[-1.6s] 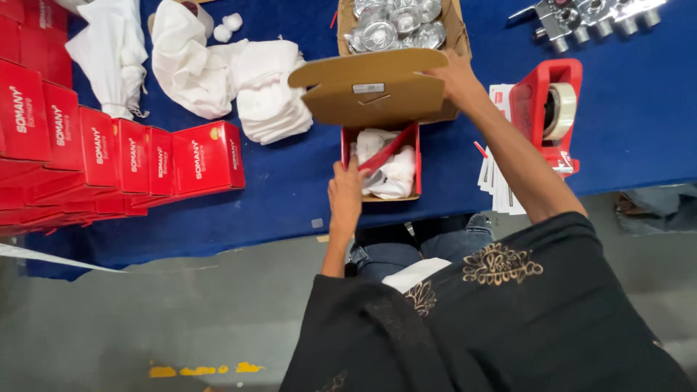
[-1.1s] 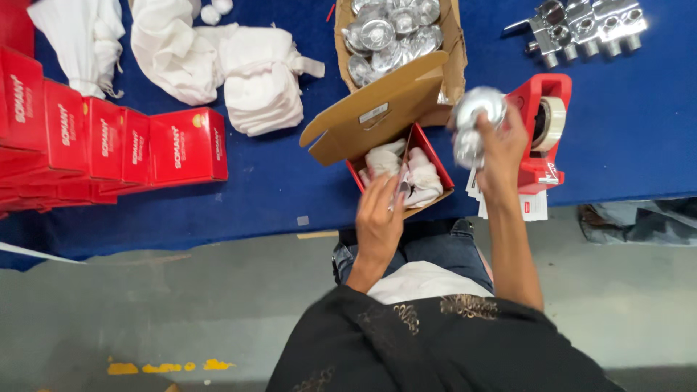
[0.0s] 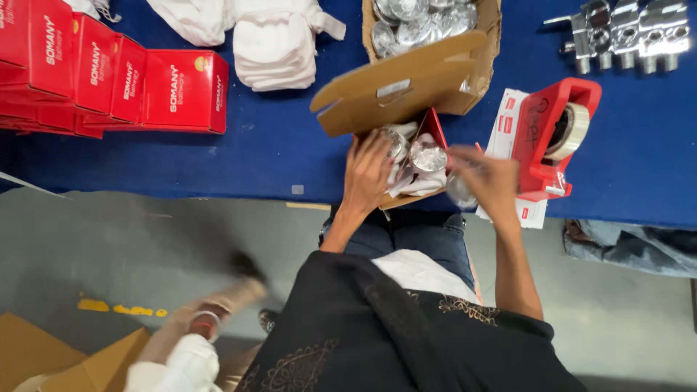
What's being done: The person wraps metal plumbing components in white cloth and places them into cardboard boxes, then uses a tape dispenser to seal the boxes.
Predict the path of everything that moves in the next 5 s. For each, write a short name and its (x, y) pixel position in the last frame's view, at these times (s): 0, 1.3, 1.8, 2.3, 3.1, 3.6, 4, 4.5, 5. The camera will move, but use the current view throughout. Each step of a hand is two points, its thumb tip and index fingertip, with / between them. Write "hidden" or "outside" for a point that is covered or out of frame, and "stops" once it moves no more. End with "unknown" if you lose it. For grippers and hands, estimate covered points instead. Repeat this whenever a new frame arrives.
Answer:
red Somany cardboard box: (401, 158) (398, 162) (411, 164) (424, 154) (418, 156) (428, 160) (448, 133) stops
left hand: (391, 158)/(386, 136) (372, 209)/(368, 184) (374, 174)/(375, 151) (370, 158)/(369, 135) (349, 156)/(330, 127) (382, 172)/(369, 161) (392, 178)/(386, 165) (542, 203)/(561, 165) (542, 191)/(580, 176)
right hand: (458, 156)/(456, 146) (425, 200)/(433, 160) (441, 172)/(454, 126) (477, 131)/(458, 115) (453, 128)/(462, 110) (439, 170)/(456, 137) (583, 192)/(607, 180) (580, 174)/(602, 160) (554, 215)/(550, 210)

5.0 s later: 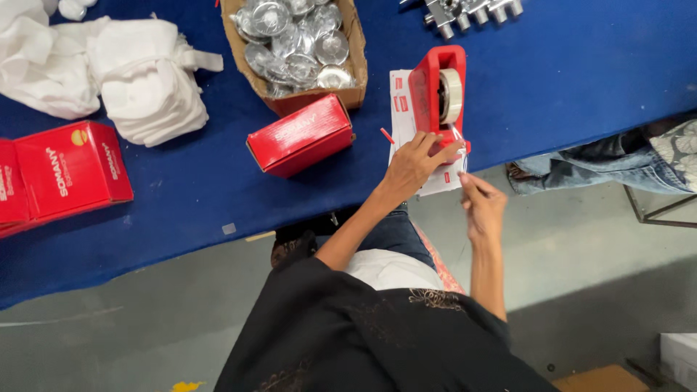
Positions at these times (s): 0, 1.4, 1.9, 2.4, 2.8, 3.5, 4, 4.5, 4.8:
red Somany cardboard box: (301, 136) (299, 130) (278, 161) (29, 186) (31, 199) stops
red Somany cardboard box: outside outside outside outside outside (234, 14) (298, 180) (305, 182) (300, 190)
white printed leaflets: (408, 131) (408, 131) (408, 131) (408, 131) (408, 131) (408, 131) (408, 131) (408, 131) (403, 170)
left hand: (441, 159)/(463, 137) (297, 153)/(300, 122) (311, 169)/(275, 134) (117, 169)/(64, 164) (222, 5)/outside (261, 80)/(231, 52) (283, 223)/(276, 214) (321, 225)/(302, 225) (326, 228)/(302, 228)
right hand: (462, 176)/(460, 172) (323, 148)/(363, 106) (339, 160)/(353, 129) (341, 164)/(340, 157) (336, 159)/(338, 157) (339, 159)/(342, 159) (394, 204)/(404, 173) (417, 223)/(415, 194) (431, 209)/(425, 197)

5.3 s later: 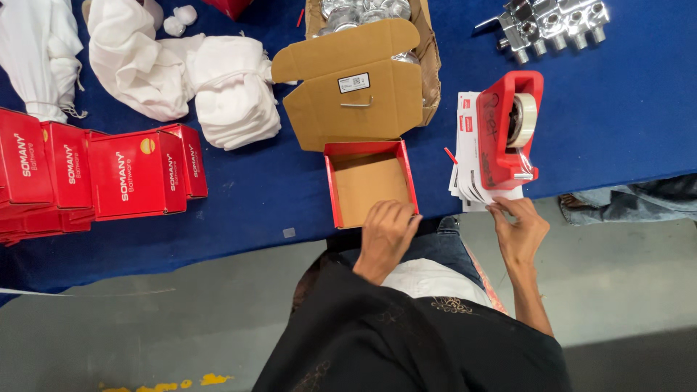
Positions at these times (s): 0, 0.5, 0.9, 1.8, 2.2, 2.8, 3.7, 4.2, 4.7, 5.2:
tied stack of white cloth pouches: (234, 93) (234, 93) (234, 93) (234, 84) (225, 102) (272, 152) (263, 169) (265, 166) (272, 165) (271, 161)
left hand: (419, 218)/(414, 209) (461, 206)/(472, 185) (453, 211)/(456, 190) (256, 101)/(246, 102) (182, 102)/(186, 103) (162, 74)/(155, 59) (282, 207)/(286, 185) (295, 208)/(294, 190) (291, 209)/(287, 192) (263, 203)/(250, 202)
right hand: (490, 207)/(496, 198) (482, 208)/(480, 201) (477, 207)/(484, 202) (456, 204)/(462, 190) (447, 201)/(449, 192) (403, 213)/(401, 199) (274, 166)/(262, 152) (268, 167)/(264, 160) (243, 109)/(231, 100) (272, 176)/(251, 148)

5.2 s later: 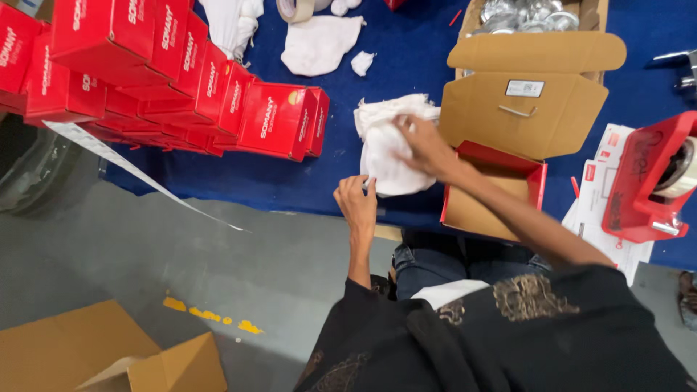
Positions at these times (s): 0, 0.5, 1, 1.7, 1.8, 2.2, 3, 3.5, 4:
white drawstring cloth pouch: (392, 158) (401, 162) (401, 165) (542, 240) (528, 264) (557, 233) (535, 202) (531, 197) (550, 204)
chrome angle valve: hidden hidden hidden outside outside outside outside (666, 330) (548, 274)
left hand: (375, 180)/(365, 175) (392, 165)/(389, 157) (381, 176)/(381, 170) (428, 214)/(401, 172) (489, 266)/(493, 209) (537, 235)/(533, 216) (520, 220)/(536, 195) (514, 242)/(524, 228) (525, 247)/(538, 223)
right hand: (395, 158)/(389, 126) (403, 159)/(401, 145) (416, 171)/(414, 157) (547, 250)/(540, 228) (536, 262)/(535, 240) outside outside outside/(639, 300) (566, 294)/(539, 255)

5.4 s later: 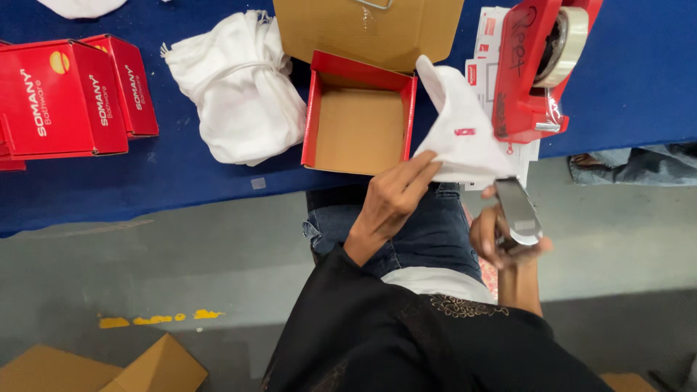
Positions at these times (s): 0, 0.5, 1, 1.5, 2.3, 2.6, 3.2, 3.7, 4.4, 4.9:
white drawstring cloth pouch: (460, 131) (450, 164) (455, 136) (462, 129) (461, 127) (457, 142) (482, 123) (455, 164) (463, 212) (421, 161)
chrome angle valve: (516, 216) (472, 226) (444, 162) (450, 135) (461, 149) hidden hidden hidden hidden hidden
left hand: (424, 184)/(435, 161) (445, 225)/(461, 206) (398, 190)/(396, 161) (424, 151)/(407, 159) (454, 175)/(461, 176) (438, 214)/(445, 220) (450, 120)/(450, 145) (362, 76)/(386, 99) (428, 180)/(444, 180) (381, 171)/(381, 150)
right hand: (544, 242)/(482, 192) (469, 180)/(451, 176) (444, 159)/(451, 136) (455, 159)/(476, 127) (452, 158)/(479, 131) (454, 178)/(467, 158) (443, 134)/(446, 112) (521, 140)/(499, 165) (574, 322)/(562, 300) (464, 144)/(466, 158)

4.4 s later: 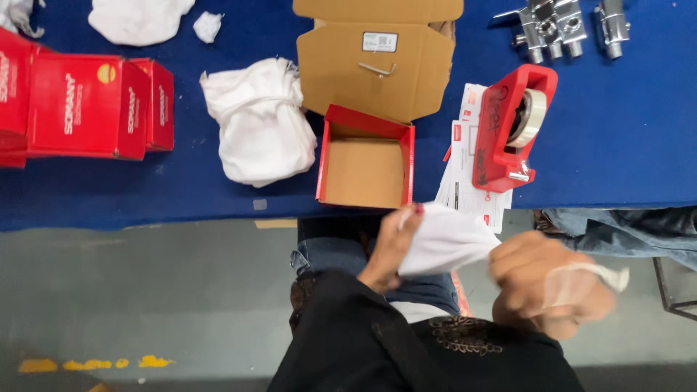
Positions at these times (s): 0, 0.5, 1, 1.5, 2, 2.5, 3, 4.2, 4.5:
white drawstring cloth pouch: (449, 240) (416, 191) (440, 212) (466, 123) (450, 122) stops
white drawstring cloth pouch: hidden hidden hidden (277, 132) (248, 136) (333, 136) (372, 132) (351, 181) (421, 217)
chrome angle valve: (571, 27) (571, 27) (571, 27) (571, 27) (571, 27) (583, 22) (589, 99) (395, 197) (452, 264)
left hand: (418, 213)/(431, 215) (382, 196)/(383, 179) (408, 186)/(412, 176) (306, 158)/(299, 143) (232, 173)/(242, 157) (253, 160)/(263, 137) (367, 135)/(368, 117) (308, 229)/(308, 190) (388, 264)/(402, 240)
right hand: (540, 328)/(531, 314) (454, 181)/(454, 194) (454, 180)/(454, 194) (465, 128)/(463, 126) (580, 113)/(580, 105) (556, 53)/(574, 26) (570, 140)/(577, 127) (373, 231)/(375, 200) (416, 287)/(417, 229)

